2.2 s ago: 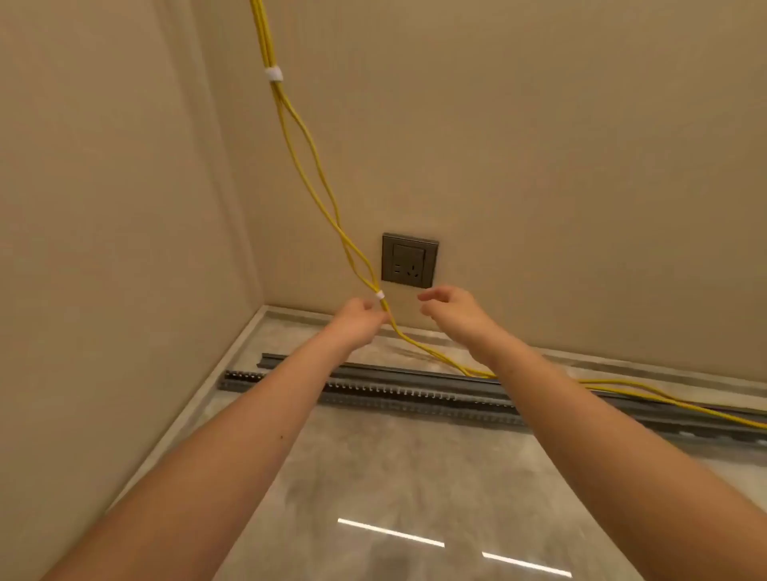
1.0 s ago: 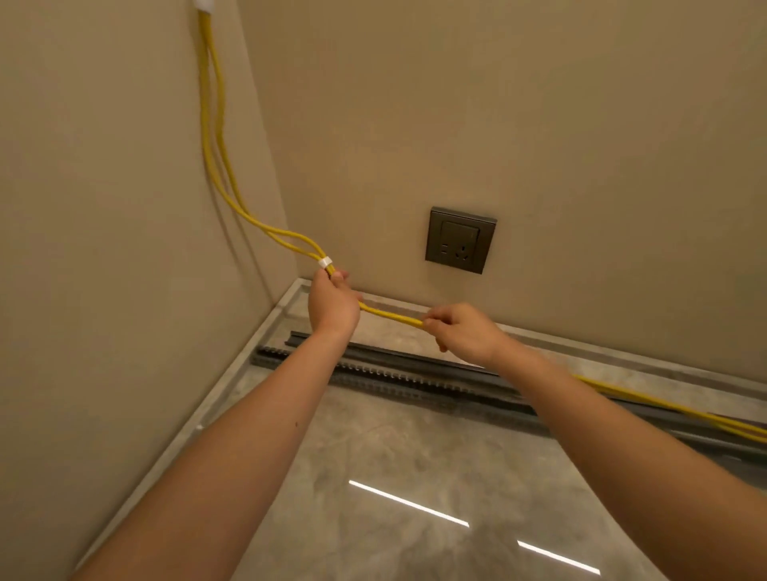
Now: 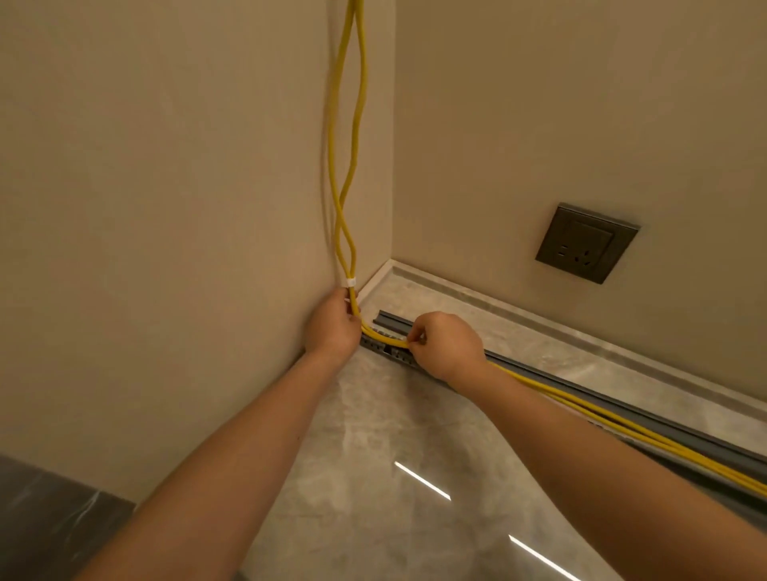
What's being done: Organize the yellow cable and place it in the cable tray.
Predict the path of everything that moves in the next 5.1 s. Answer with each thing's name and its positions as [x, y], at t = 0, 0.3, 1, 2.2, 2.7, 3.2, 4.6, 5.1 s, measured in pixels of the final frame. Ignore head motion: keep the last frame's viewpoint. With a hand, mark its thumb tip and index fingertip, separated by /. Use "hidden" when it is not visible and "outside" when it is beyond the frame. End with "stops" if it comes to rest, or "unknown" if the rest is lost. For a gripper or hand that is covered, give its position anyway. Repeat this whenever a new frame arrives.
yellow cable bundle: [386, 340] [385, 343] [399, 345] [433, 352] [447, 358] [447, 353] [471, 374] [493, 381]
left hand: [353, 311]/[357, 300] [355, 316]/[356, 305] [363, 311]/[366, 310] [432, 355]/[436, 327] [444, 351]/[439, 346] [460, 358]/[463, 358] [468, 363]/[468, 369] [466, 359]/[454, 368]
right hand: [418, 338]/[408, 341] [421, 344]/[410, 345] [435, 349]/[424, 347] [443, 350]/[446, 344] [457, 355]/[447, 352] [458, 348]/[460, 339] [474, 380]/[479, 371] [518, 397]/[525, 384]

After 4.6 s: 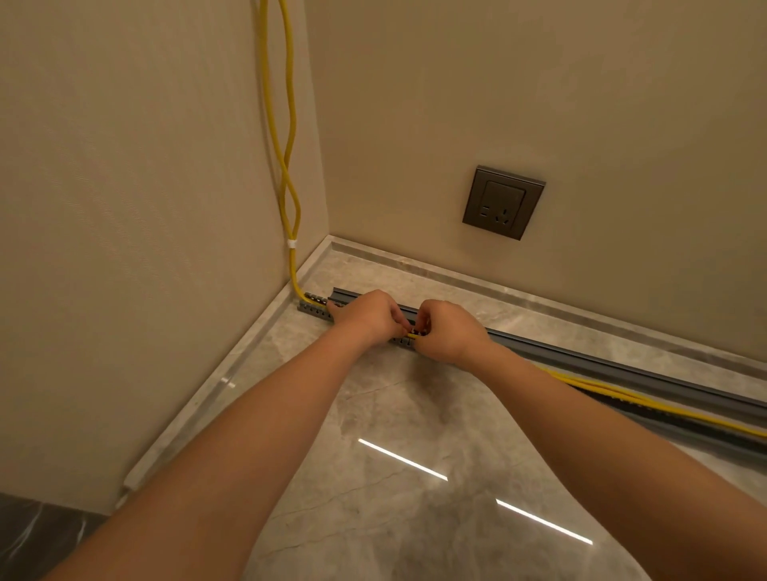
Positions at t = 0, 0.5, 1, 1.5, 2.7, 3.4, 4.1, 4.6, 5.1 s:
yellow cable bundle: [413, 335] [435, 340] [439, 343] [467, 346] [506, 366] [528, 373] [566, 384] [577, 394] [527, 376]
left hand: [409, 325]/[410, 331] [407, 322]/[397, 332] [414, 321]/[417, 318] [460, 339]/[460, 338] [485, 354]/[485, 347] [499, 364]/[505, 364] [504, 363]/[509, 364] [517, 371]/[522, 373] [593, 400]/[599, 396]
right hand: [416, 339]/[419, 331] [456, 350]/[461, 338] [462, 346]/[461, 348] [471, 360]/[476, 343] [534, 368]/[527, 368] [536, 371]/[543, 365] [619, 390]/[617, 384] [632, 400]/[629, 400] [627, 401]/[627, 403]

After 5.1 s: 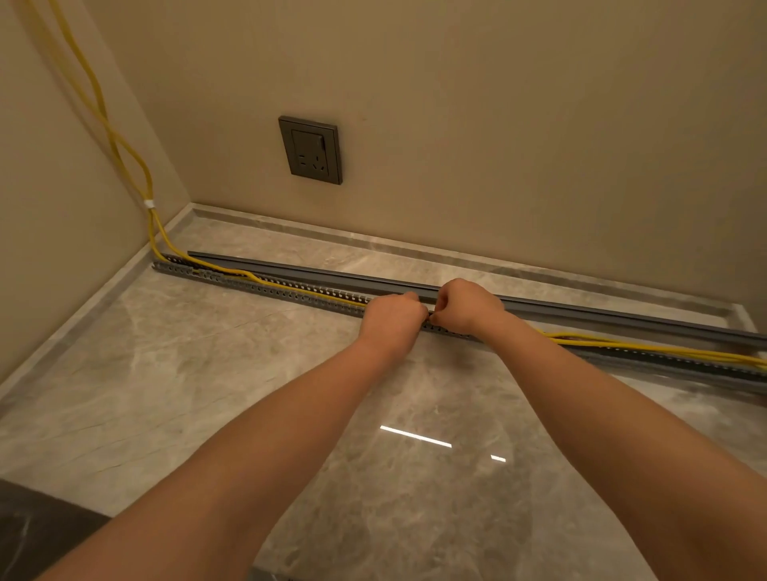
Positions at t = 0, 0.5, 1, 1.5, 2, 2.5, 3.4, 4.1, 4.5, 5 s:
yellow cable bundle: [354, 304] [443, 322] [380, 312] [400, 316] [408, 316] [413, 318] [435, 324] [458, 330] [466, 331] [482, 332]
left hand: [407, 317]/[417, 314] [406, 318]/[417, 315] [441, 323]/[449, 325] [441, 325]/[450, 330] [442, 327]/[453, 330] [449, 328]/[455, 328] [503, 329]/[503, 331] [517, 337]/[519, 338] [510, 340]/[513, 341] [590, 348]/[586, 346]
right hand: [436, 314]/[440, 316] [476, 327]/[475, 317] [481, 329]/[476, 329] [500, 339]/[504, 325] [535, 336]/[535, 325] [532, 323]/[531, 325] [529, 324]/[541, 315] [589, 339]/[609, 342] [604, 342]/[615, 345] [604, 351]/[620, 355]

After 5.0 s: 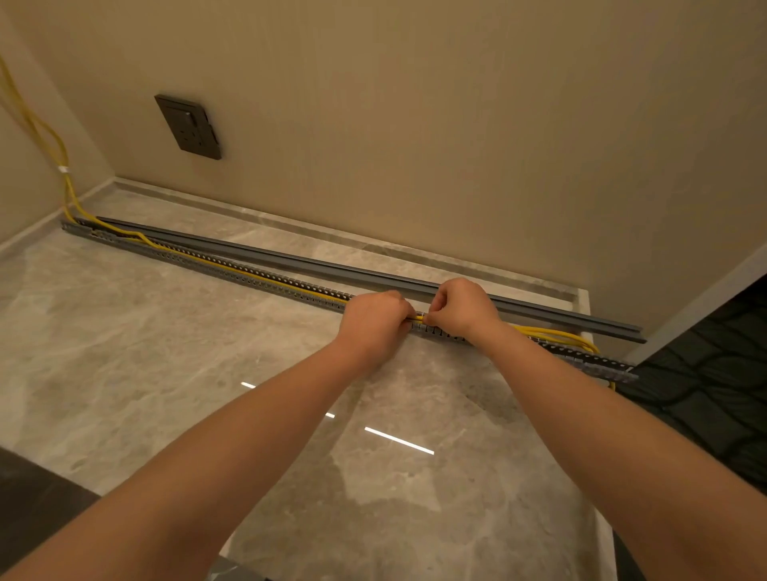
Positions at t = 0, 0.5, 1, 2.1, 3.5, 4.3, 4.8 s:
yellow cable bundle: [306, 292] [307, 293] [298, 291] [312, 294] [349, 303] [361, 305] [371, 307]
left hand: [409, 314]/[413, 315] [419, 318]/[424, 316] [414, 318]/[417, 317] [464, 327]/[470, 326] [524, 341]/[525, 343] [522, 336]/[538, 329] [523, 336]/[540, 331]
right hand: [429, 320]/[432, 322] [440, 317]/[455, 320] [478, 327]/[488, 333] [493, 327]/[525, 329] [544, 341]/[561, 345] [556, 343]/[591, 353] [596, 369]/[579, 351]

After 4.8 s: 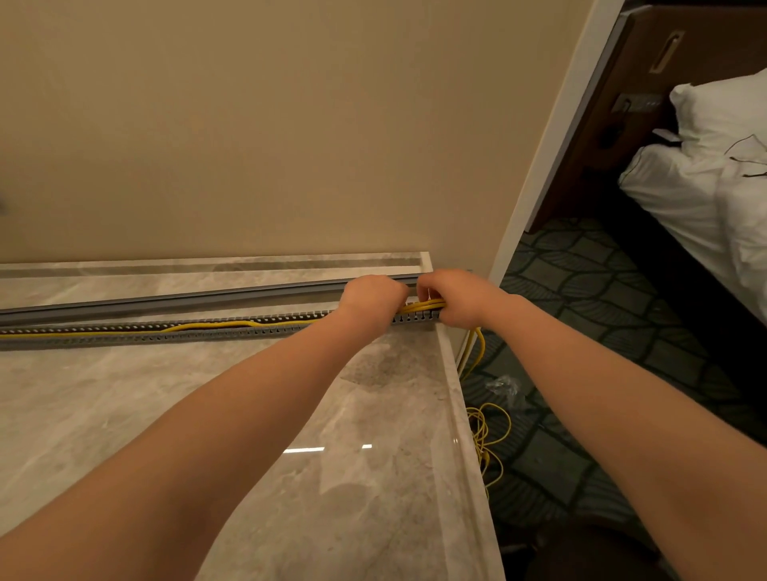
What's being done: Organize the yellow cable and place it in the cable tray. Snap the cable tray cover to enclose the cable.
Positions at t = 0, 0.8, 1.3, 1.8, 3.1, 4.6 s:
yellow cable bundle: [222, 325] [237, 320] [256, 317] [262, 320] [228, 323] [228, 323]
gray cable tray cover: [228, 297] [228, 297] [228, 297] [228, 297] [273, 265] [262, 275]
left hand: [377, 305]/[392, 297] [429, 304]/[434, 293] [432, 298]/[435, 296] [436, 301]/[446, 295] [427, 290]/[431, 282] [401, 279]/[399, 277]
right hand: [442, 314]/[425, 304] [452, 299]/[431, 292] [456, 303]/[470, 306] [470, 299]/[474, 300] [444, 286]/[441, 288] [453, 288]/[439, 276]

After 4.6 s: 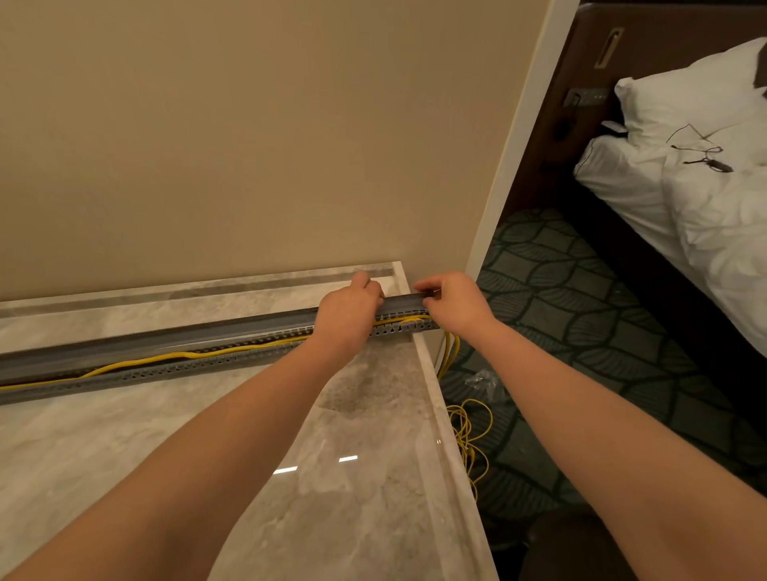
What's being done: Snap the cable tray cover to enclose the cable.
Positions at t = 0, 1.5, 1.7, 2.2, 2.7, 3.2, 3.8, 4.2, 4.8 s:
gray cable tray cover: [216, 333] [215, 360] [219, 360] [215, 361] [211, 369] [212, 370] [219, 372] [208, 366] [229, 355]
left hand: [375, 294]/[372, 292] [411, 321]/[423, 302] [414, 319]/[426, 302] [406, 314]/[427, 309] [405, 329]/[426, 311] [405, 322]/[423, 302] [397, 330]/[414, 311] [404, 323]/[400, 316] [399, 326]/[395, 328]
right hand: [429, 299]/[414, 286] [430, 323]/[428, 316] [432, 327]/[427, 317] [432, 325]/[426, 317] [435, 328]/[430, 317] [439, 326]/[434, 320] [433, 329]/[434, 321] [432, 339]/[429, 325] [429, 329]/[430, 326]

